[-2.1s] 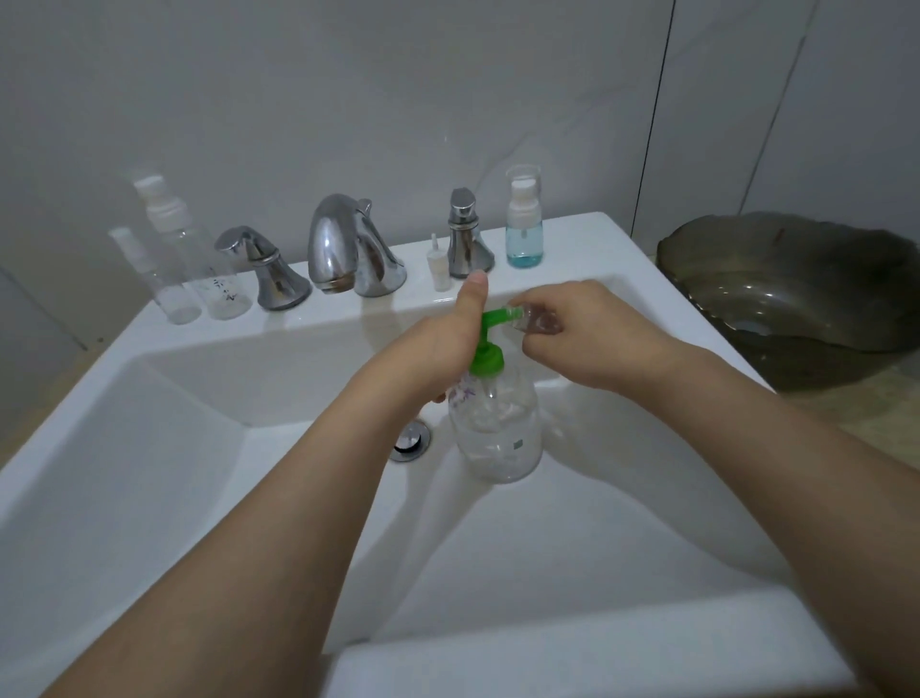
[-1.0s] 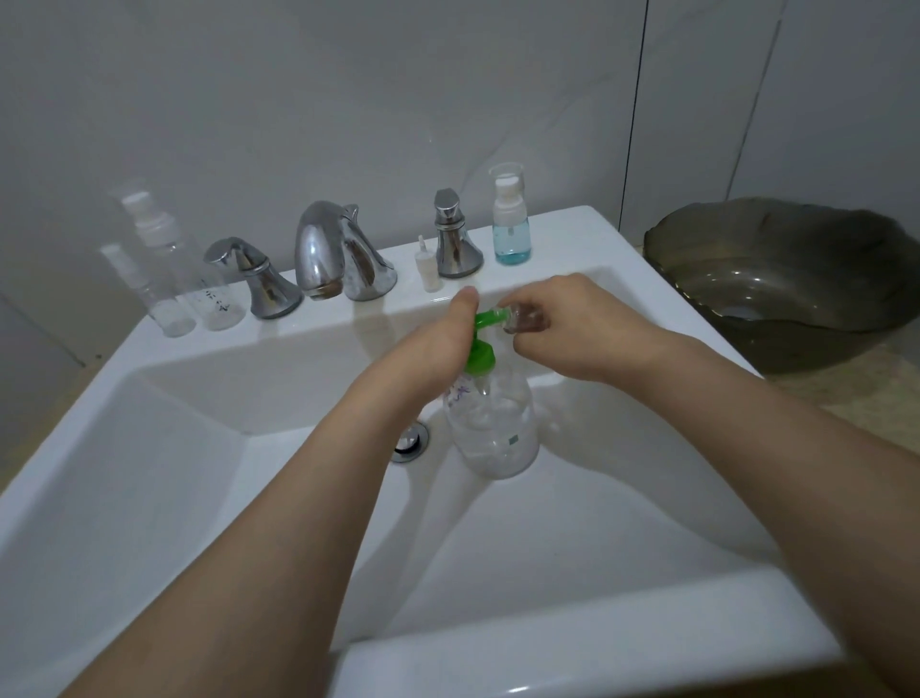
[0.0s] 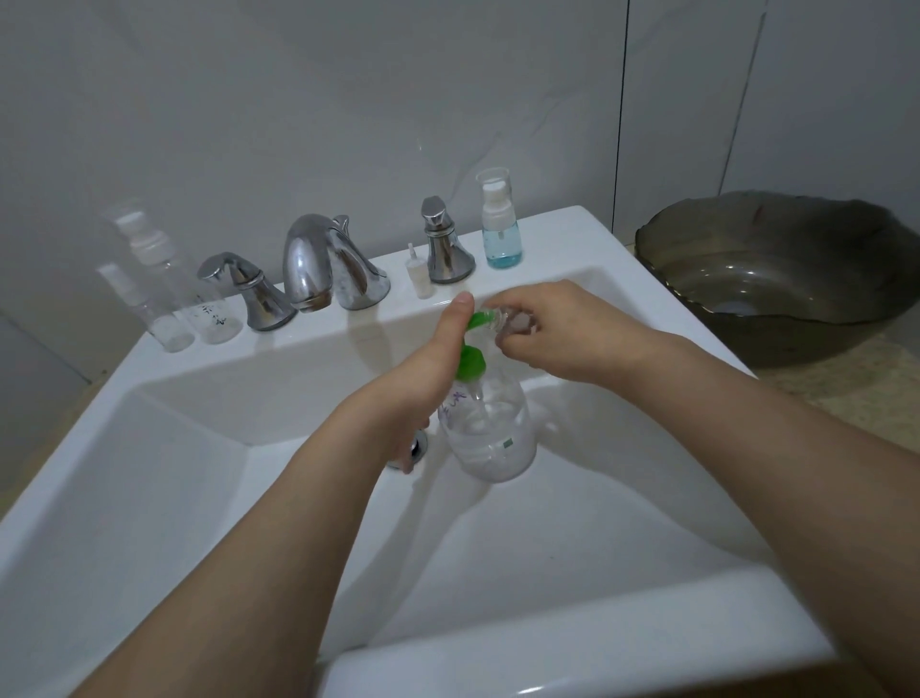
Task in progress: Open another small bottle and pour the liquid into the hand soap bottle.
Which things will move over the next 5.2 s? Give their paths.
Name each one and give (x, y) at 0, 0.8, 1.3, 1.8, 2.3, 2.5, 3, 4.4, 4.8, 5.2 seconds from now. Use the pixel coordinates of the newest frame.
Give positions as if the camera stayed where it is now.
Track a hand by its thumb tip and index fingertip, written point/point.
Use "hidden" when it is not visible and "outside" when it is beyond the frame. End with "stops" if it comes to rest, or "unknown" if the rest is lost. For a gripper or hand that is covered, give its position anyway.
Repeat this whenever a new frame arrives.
left hand: (465, 296)/(454, 350) (473, 299)/(468, 348) (475, 312)/(513, 364) (475, 327)/(509, 363) (465, 317)/(511, 371) (470, 321)/(511, 377) (474, 334)/(507, 377) (460, 305)/(508, 372) (472, 328)/(508, 380) (474, 332)/(506, 377)
right hand: (503, 334)/(470, 321) (498, 346)/(499, 344) (494, 344)/(490, 337) (509, 350)/(508, 348) (505, 340)/(500, 341) (506, 338)/(494, 338) (520, 348)/(516, 355) (514, 342)/(509, 348) (516, 346)/(510, 350) (518, 352)/(512, 358)

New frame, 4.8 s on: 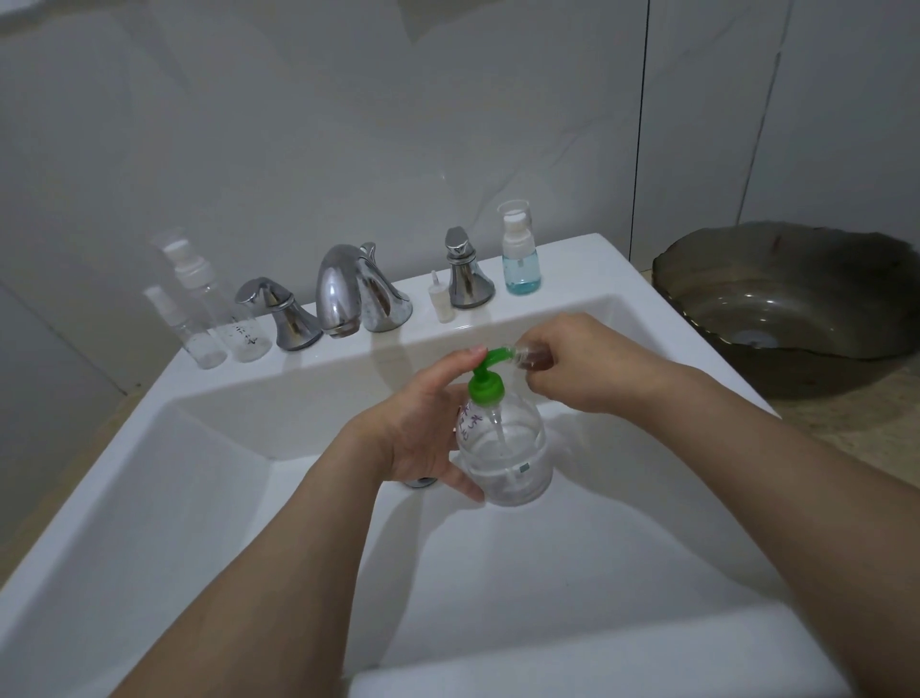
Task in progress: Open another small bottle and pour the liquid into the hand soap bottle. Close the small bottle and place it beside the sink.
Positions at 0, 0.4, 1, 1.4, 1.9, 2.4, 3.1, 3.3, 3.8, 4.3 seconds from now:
small slim clear bottle: (533, 357) (534, 357) (536, 346) (535, 358) (537, 350) (535, 357) (541, 343) (539, 317) (549, 311) (538, 323)
left hand: (492, 354)/(525, 404) (493, 358)/(523, 401) (482, 329)/(528, 393) (489, 349)/(527, 390) (471, 330)/(519, 393) (480, 345)/(518, 385) (450, 318)/(503, 383) (432, 321)/(469, 365) (446, 330)/(453, 309) (455, 327)/(471, 293)
right hand: (534, 372)/(528, 376) (536, 377)/(530, 383) (529, 365)/(527, 370) (531, 373)/(526, 379) (534, 365)/(535, 373) (530, 372)/(524, 380) (539, 355)/(535, 361) (546, 328)/(544, 335) (539, 321)/(558, 337) (531, 337)/(541, 347)

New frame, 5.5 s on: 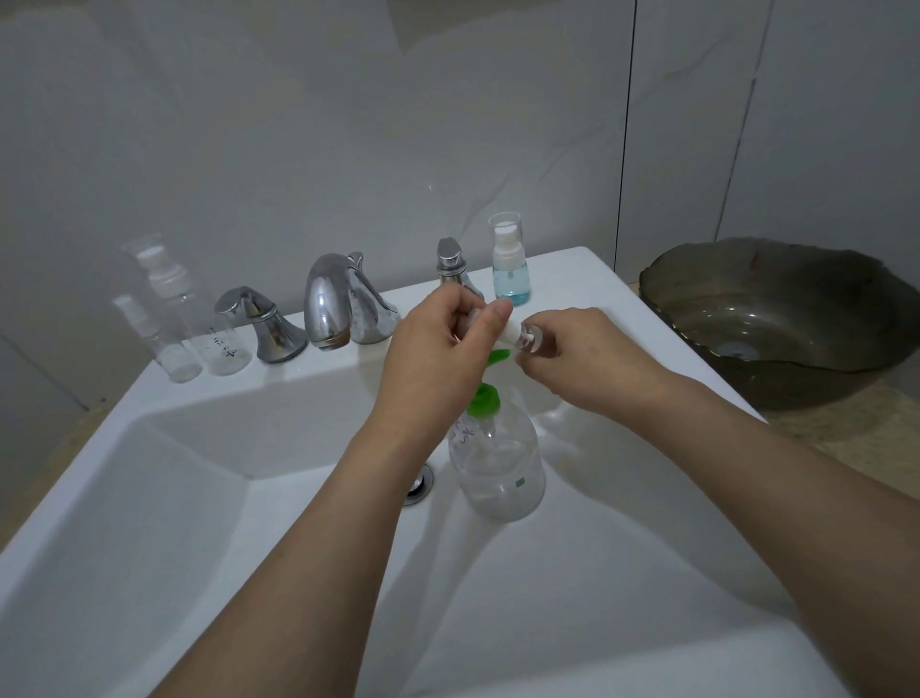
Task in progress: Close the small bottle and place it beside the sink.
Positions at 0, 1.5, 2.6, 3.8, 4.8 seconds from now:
small slim clear bottle: (532, 338) (533, 338) (530, 338) (526, 314) (504, 306)
small white spray cap: (502, 331) (496, 330) (491, 331) (476, 304) (457, 306)
left hand: (502, 298)/(491, 325) (523, 322)/(513, 316) (509, 320)/(512, 321) (473, 305)/(484, 286) (474, 293)/(472, 297)
right hand: (525, 348)/(535, 363) (525, 345)/(535, 361) (528, 348)/(534, 360) (540, 264)/(520, 319) (515, 282)/(501, 310)

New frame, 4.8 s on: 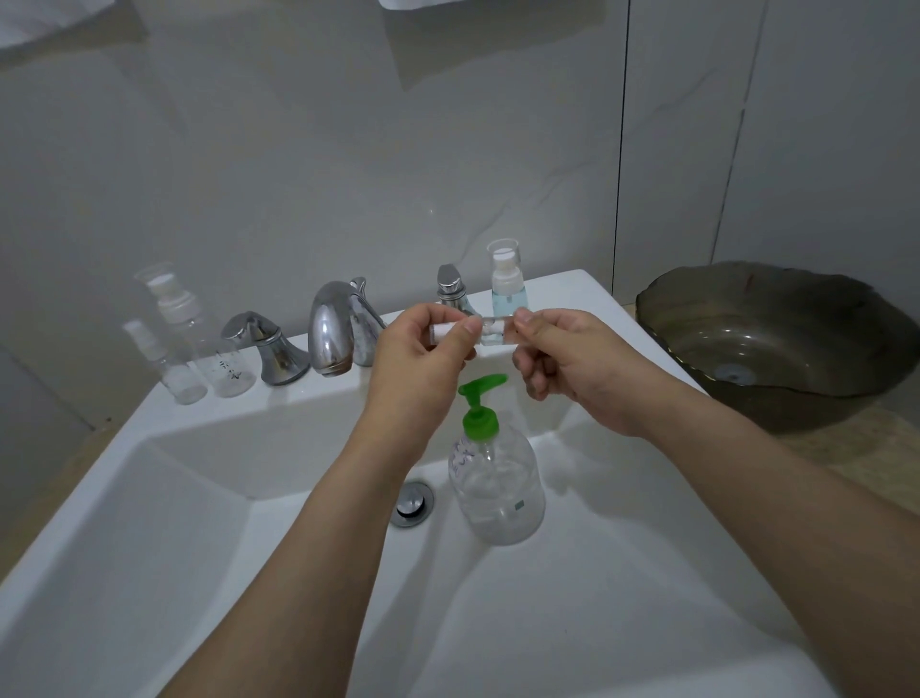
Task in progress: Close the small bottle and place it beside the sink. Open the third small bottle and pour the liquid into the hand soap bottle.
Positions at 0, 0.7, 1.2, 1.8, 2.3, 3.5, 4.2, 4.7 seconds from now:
small slim clear bottle: (502, 331) (455, 336) (428, 316) (418, 322) stops
small white spray cap: (456, 332) (425, 306) (418, 283) (407, 281) stops
wider clear bottle with black writing: (216, 358) (216, 358) (216, 358) (216, 358) (216, 358) (228, 361) (299, 467) (333, 487)
wide white pump cap with clear cover: (170, 295) (170, 295) (170, 295) (170, 295) (170, 295) (161, 296) (220, 442) (251, 485)
left hand: (473, 319)/(471, 323) (457, 316)/(445, 320) (435, 304)/(426, 307) (430, 333)/(422, 329) (387, 414)/(372, 391) (183, 301)/(109, 266) (240, 455)/(239, 443) (267, 500)/(277, 480)
right hand: (512, 308)/(500, 335) (512, 321)/(512, 301) (505, 344)/(517, 271) (501, 338)/(514, 272) (481, 372)/(487, 304) (275, 440)/(291, 393) (268, 518)/(294, 467) (329, 525)/(323, 500)

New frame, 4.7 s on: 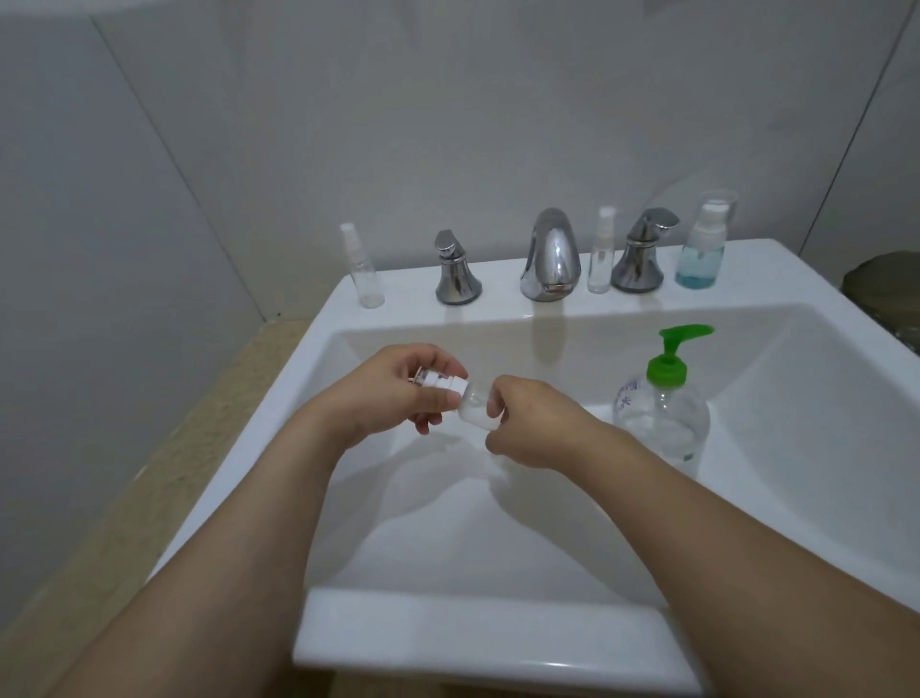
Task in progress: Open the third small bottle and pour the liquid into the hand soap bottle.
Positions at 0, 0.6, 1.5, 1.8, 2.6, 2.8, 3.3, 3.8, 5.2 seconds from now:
wider clear bottle with black writing: (484, 407) (488, 408) (489, 407) (490, 404) (496, 381) (498, 375) (497, 367) (505, 364) (691, 359)
wide white pump cap with clear cover: (441, 384) (445, 398) (441, 404) (447, 403) (423, 370) (410, 324) (419, 285) stops
left hand: (451, 401)/(460, 386) (462, 366)/(456, 380) (459, 374)/(444, 426) (477, 399)/(451, 405) (441, 351)/(434, 379) (430, 319)/(414, 343) (433, 291)/(429, 300) (403, 352)/(418, 362) (666, 327)/(686, 323)
right hand: (497, 436)/(491, 413) (509, 425)/(497, 405) (515, 417)/(494, 394) (516, 416)/(496, 393) (518, 398)/(513, 373) (505, 393)/(514, 366) (496, 386)/(508, 365) (500, 394)/(511, 371) (755, 392)/(758, 344)

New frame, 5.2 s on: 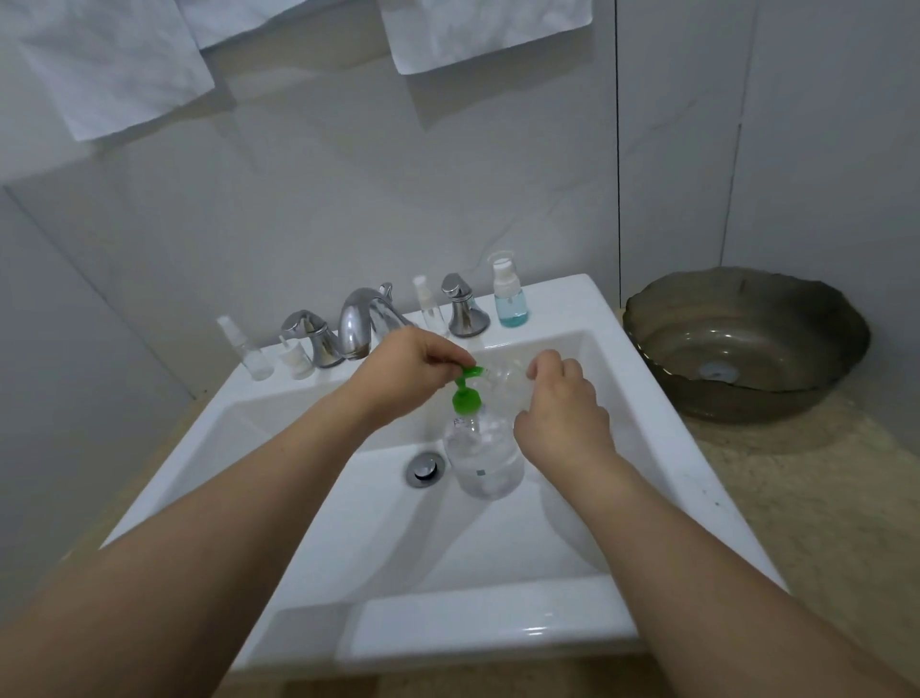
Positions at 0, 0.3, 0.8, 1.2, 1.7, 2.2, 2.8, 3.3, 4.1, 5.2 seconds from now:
left hand: (456, 370)/(473, 363) (457, 373)/(474, 367) (474, 355)/(476, 381) (494, 356)/(490, 376) (479, 378)/(488, 391) (493, 356)/(497, 374) (487, 350)/(491, 376) (494, 347)/(486, 372) (459, 352)/(497, 391) (466, 363)/(502, 393)
right hand: (534, 410)/(534, 371) (535, 410)/(539, 364) (533, 415)/(539, 360) (527, 417)/(536, 377) (539, 429)/(527, 411) (516, 420)/(517, 407) (505, 430)/(517, 423) (501, 426)/(517, 422) (500, 421)/(513, 417) (506, 417)/(514, 409)

